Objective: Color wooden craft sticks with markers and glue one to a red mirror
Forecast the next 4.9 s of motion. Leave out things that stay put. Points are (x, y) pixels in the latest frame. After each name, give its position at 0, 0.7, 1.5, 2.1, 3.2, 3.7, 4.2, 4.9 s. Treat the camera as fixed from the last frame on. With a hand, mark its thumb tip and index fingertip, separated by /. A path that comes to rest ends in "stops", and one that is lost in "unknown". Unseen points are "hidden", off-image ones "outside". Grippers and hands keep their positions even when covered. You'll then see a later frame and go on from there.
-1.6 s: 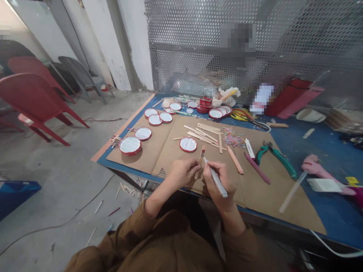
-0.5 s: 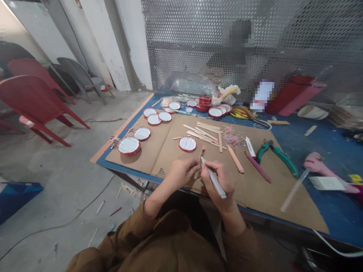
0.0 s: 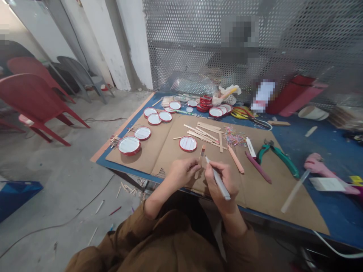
gray marker: (219, 181) (220, 181) (217, 180) (215, 180) (219, 181) (215, 180) (231, 165) (240, 154)
right hand: (208, 166)/(209, 164) (208, 165)/(209, 164) (206, 165)/(207, 164) (203, 167)/(204, 165) (206, 165)/(207, 164) (204, 166)/(204, 165) (228, 160)/(224, 151) (264, 146)/(262, 148)

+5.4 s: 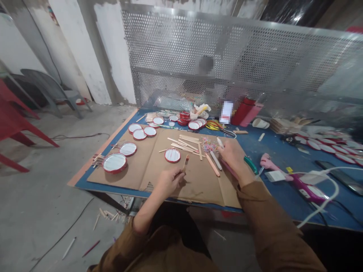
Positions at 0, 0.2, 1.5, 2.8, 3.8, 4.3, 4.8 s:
white marker with dark red end: (221, 145) (224, 147) (197, 182) stops
right hand: (222, 145)/(223, 145) (223, 146)/(228, 138) (194, 177)/(190, 179) (194, 176)/(194, 174) stops

